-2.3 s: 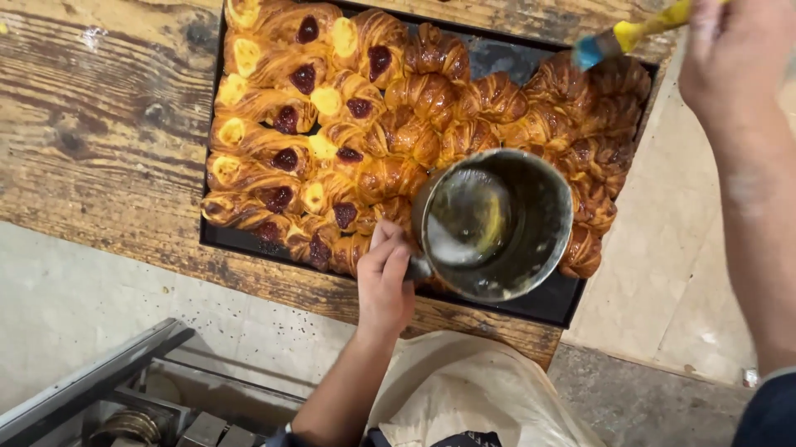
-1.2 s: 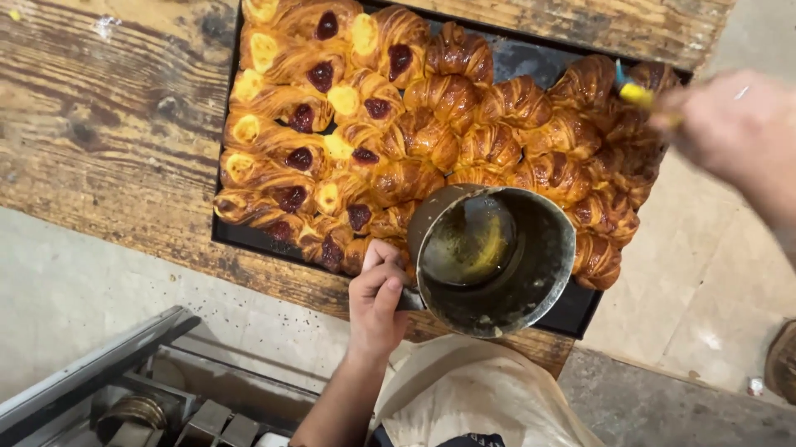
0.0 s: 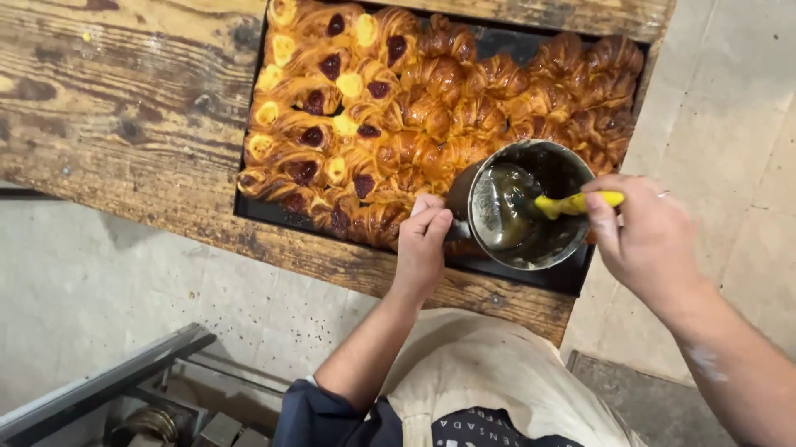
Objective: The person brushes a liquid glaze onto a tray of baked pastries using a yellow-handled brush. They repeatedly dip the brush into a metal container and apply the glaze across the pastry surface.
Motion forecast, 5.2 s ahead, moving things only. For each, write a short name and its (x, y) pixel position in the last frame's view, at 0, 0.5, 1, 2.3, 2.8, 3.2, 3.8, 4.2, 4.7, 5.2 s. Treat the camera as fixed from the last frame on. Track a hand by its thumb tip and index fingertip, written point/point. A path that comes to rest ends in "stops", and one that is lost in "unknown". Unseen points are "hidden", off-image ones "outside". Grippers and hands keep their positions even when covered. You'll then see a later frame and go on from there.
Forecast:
metal pot with handle: (525, 205) (536, 162) (533, 167) (505, 208) (505, 218) (497, 218) (500, 266) (500, 267) (473, 280) (447, 279)
yellow-handled brush with blue bristles: (566, 205) (641, 105) (707, 17) (659, 86) (625, 104) (689, 204) (530, 273) (673, 258) (573, 226) (590, 253)
left hand: (448, 211)/(444, 228) (456, 176)/(449, 197) (449, 179)/(450, 202) (422, 218)/(425, 240) (418, 226)/(418, 250) (419, 230)/(418, 251) (424, 272)/(428, 291) (423, 274)/(421, 296) (397, 295)/(390, 317) (364, 301)/(375, 317)

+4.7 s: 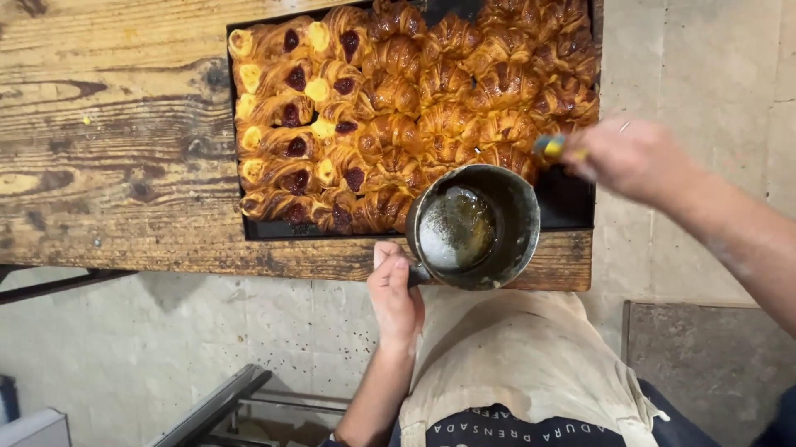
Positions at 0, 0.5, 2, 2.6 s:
metal pot with handle: (474, 226) (447, 230) (515, 158) (502, 167)
yellow-handled brush with blue bristles: (560, 148) (590, 174) (536, 150) (662, 40)
left hand: (404, 258)/(404, 283) (371, 269)/(388, 284) (448, 184)/(446, 202) (428, 195)/(431, 218)
right hand: (571, 148)/(575, 146) (615, 168)/(612, 168) (554, 135)/(550, 134) (714, 9)/(705, 15)

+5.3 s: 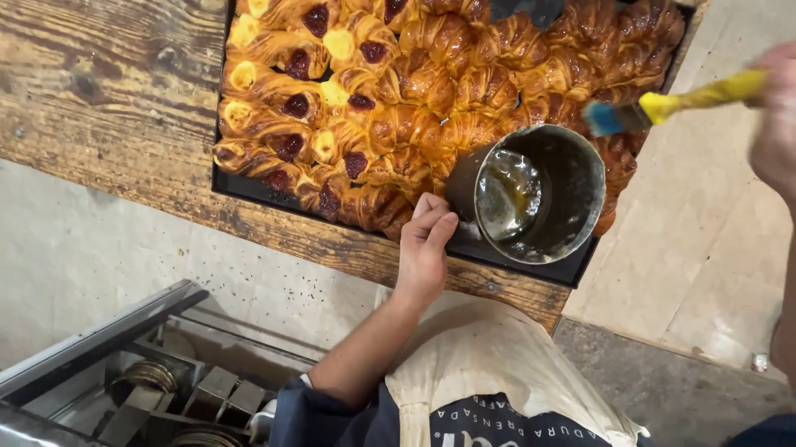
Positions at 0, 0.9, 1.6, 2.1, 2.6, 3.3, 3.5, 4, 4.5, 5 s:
metal pot with handle: (532, 194) (500, 242) (457, 256) (434, 263) (469, 293) (371, 273) (367, 272) (382, 262) (373, 280) (341, 305)
yellow-handled brush with blue bristles: (682, 102) (680, 124) (669, 186) (508, 314) (526, 304) (555, 233) (574, 217) (533, 251) (629, 204) (533, 145)
left hand: (453, 214)/(443, 236) (410, 250)/(418, 267) unknown
right hand: (787, 65)/(752, 67) (715, 117)/(708, 118) (676, 199)/(679, 184) (513, 317)/(504, 309) (584, 305)/(570, 289) (605, 238)/(601, 226) (622, 217)/(618, 207) (557, 264)/(559, 253) (658, 204)/(651, 200) (565, 147)/(568, 154)

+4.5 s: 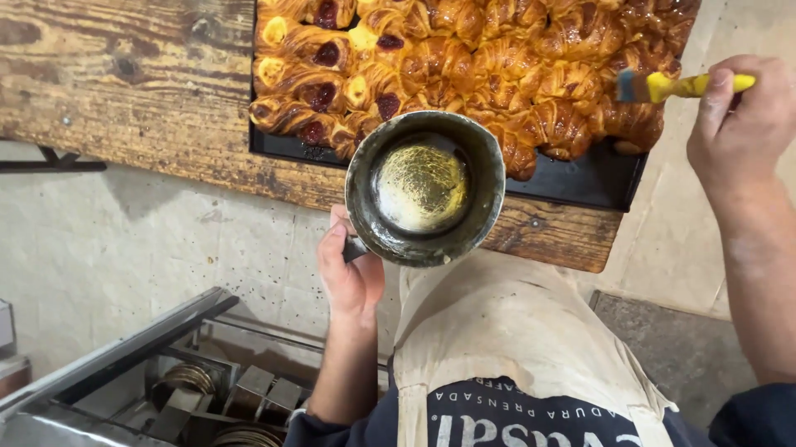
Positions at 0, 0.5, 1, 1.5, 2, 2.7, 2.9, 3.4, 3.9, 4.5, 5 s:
metal pot with handle: (425, 189) (395, 219) (423, 190) (410, 179) (322, 145) (266, 161) (269, 157) (294, 130) (300, 124) (279, 136) (308, 158)
yellow-handled brush with blue bristles: (682, 87) (569, 56) (508, 199) (535, 124) (518, 160) (540, 69) (497, 120) (508, 86) (567, 7) outside (461, 87)
left hand: (338, 227)/(361, 237) (321, 265)/(344, 272) (360, 232)/(364, 255) (341, 217)/(344, 229) (240, 180)/(254, 194) (193, 199)/(217, 204) (196, 196)/(224, 195) (215, 163)/(239, 166) (221, 151)/(252, 159) (206, 171)/(226, 182) (241, 186)/(244, 203)
right hand: (715, 75)/(705, 78) (604, 48)/(607, 58) (552, 199)/(553, 185) (632, 88)/(611, 83) (563, 156)/(560, 155) (574, 59)/(573, 57) (534, 107)/(527, 120) (531, 72)/(534, 79) outside outside unknown

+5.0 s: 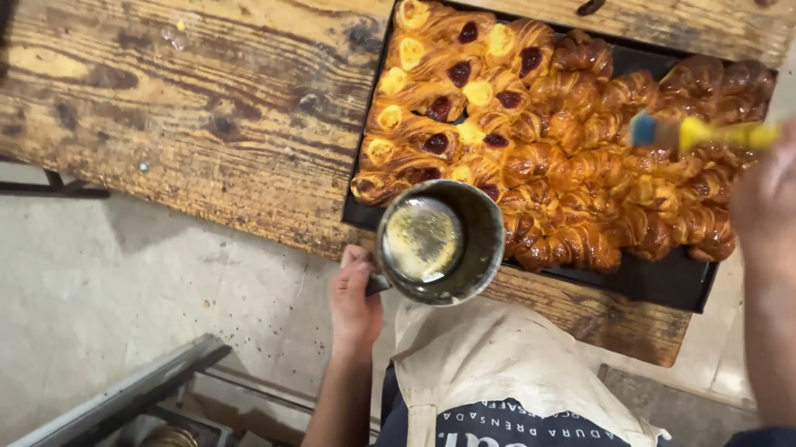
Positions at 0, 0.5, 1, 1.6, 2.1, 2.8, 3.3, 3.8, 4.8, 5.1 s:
metal pot with handle: (440, 242) (527, 289) (533, 286) (501, 234) (488, 203) (483, 185) (445, 180) (474, 205) (420, 235) (425, 243)
yellow-handled brush with blue bristles: (593, 195) (544, 306) (566, 300) (589, 97) (576, 109) (560, 125) (531, 188) (524, 210) (553, 199) (553, 204)
left hand: (369, 263)/(371, 280) (455, 278)/(450, 298) (459, 283)/(455, 302) (429, 252)/(430, 271) (418, 220)/(415, 246) (412, 202)/(416, 225) (369, 209)/(385, 229) (399, 223)/(396, 242) (349, 266)/(357, 284) (352, 269)/(364, 288)

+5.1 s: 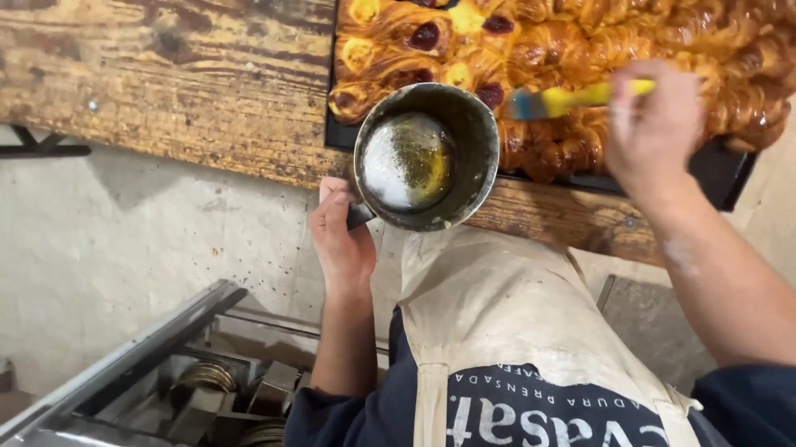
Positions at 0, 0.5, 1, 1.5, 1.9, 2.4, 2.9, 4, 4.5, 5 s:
metal pot with handle: (425, 156) (425, 172) (411, 175) (419, 165) (482, 167) (519, 155) (547, 89) (500, 84) (504, 85) (539, 94)
yellow-handled brush with blue bristles: (578, 97) (565, 123) (530, 161) (614, 195) (571, 204) (566, 143) outside outside (707, 28) hidden
left hand: (343, 194)/(360, 214) (337, 199)/(346, 214) (329, 200)/(344, 201) (333, 184)/(348, 189) (395, 172)/(398, 194) (439, 158)/(438, 182) (458, 87)/(449, 111) (414, 93)/(408, 124) (413, 95)/(415, 124) (441, 106)/(426, 136)
right hand: (631, 76)/(631, 80) (591, 107)/(582, 115) (530, 190)/(533, 187) (627, 229)/(617, 224) (626, 223)/(598, 213) (594, 137)/(591, 125) outside outside (767, 14)/(762, 30) unknown

